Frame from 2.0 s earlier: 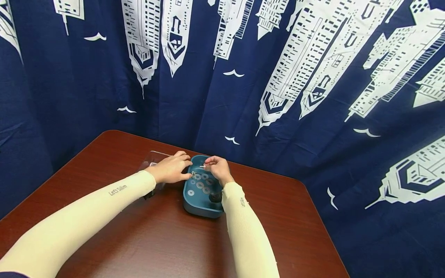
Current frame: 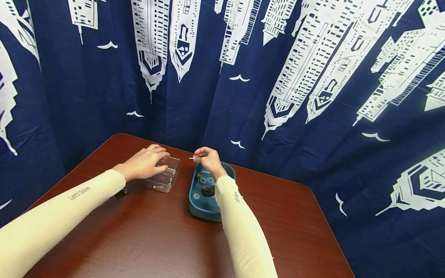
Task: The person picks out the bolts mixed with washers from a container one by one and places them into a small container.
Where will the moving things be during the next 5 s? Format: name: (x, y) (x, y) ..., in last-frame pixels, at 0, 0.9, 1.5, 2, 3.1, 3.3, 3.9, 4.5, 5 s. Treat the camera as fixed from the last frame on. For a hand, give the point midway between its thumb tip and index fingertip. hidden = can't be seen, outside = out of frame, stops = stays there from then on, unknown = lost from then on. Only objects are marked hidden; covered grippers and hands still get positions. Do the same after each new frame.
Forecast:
small silver bolt: (193, 158) (182, 157) (175, 157) (171, 161) hidden hidden hidden hidden hidden
left hand: (173, 162) (162, 164) (161, 167) (162, 167) (162, 167) (162, 166) (165, 165) (175, 165) (184, 166)
right hand: (199, 157) (190, 156) (182, 156) (178, 158) (193, 158) (196, 158) (206, 161) (211, 164) (213, 166)

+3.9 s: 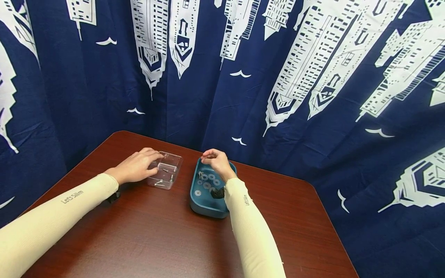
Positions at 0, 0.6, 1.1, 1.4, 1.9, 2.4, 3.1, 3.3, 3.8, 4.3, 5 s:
left hand: (166, 163) (176, 162) (185, 163) (193, 165) (201, 170) stops
right hand: (207, 159) (212, 161) (213, 164) (214, 165) (214, 167) (213, 169) (209, 172) stops

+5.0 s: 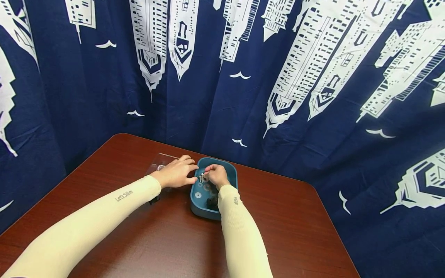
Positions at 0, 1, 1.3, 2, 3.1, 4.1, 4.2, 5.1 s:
small silver bolt: (204, 174) (208, 172) (209, 171) (206, 166) (195, 159) (183, 158) (181, 158) (176, 158)
left hand: (202, 174) (202, 174) (203, 174) (200, 173) (179, 163) (162, 162) (161, 162) (158, 165)
right hand: (209, 174) (214, 171) (216, 170) (214, 165) (202, 158) (190, 157) (189, 157) (184, 157)

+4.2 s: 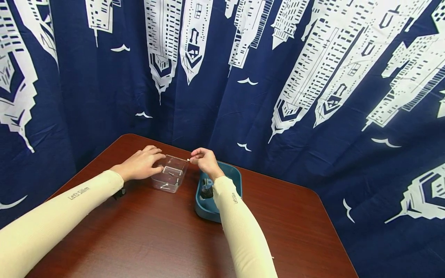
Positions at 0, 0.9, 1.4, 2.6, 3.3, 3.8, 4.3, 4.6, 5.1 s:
small silver bolt: (188, 160) (183, 159) (178, 160) hidden hidden hidden hidden hidden hidden
left hand: (169, 163) (166, 166) (166, 166) (166, 166) (180, 165) (189, 167) (200, 170) (206, 174) (208, 177)
right hand: (196, 159) (191, 159) (186, 158) (199, 160) (209, 162) (215, 165) (218, 168) stops

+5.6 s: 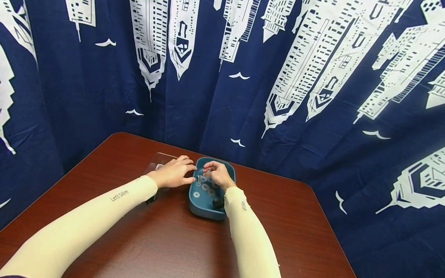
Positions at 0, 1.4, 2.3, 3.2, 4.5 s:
small silver bolt: (200, 178) (200, 178) (203, 179) (203, 176) (198, 161)
left hand: (200, 174) (201, 174) (201, 174) (201, 175) (192, 169)
right hand: (209, 171) (208, 177) (209, 176) (212, 172) (207, 158)

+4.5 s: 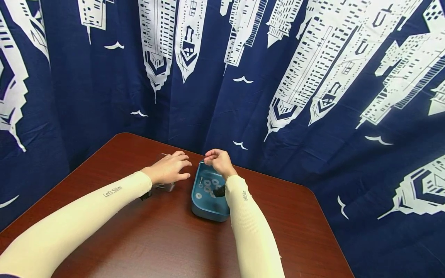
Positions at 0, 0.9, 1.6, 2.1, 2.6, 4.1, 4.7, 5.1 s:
small silver bolt: (202, 162) (190, 159) (180, 159) (176, 161) (174, 163) hidden hidden hidden
left hand: (195, 171) (174, 163) (162, 163) (162, 166) (161, 166) (168, 165) (177, 165) (186, 166)
right hand: (210, 159) (198, 155) (188, 156) (185, 157) (183, 159) (199, 160) (206, 161) (210, 164)

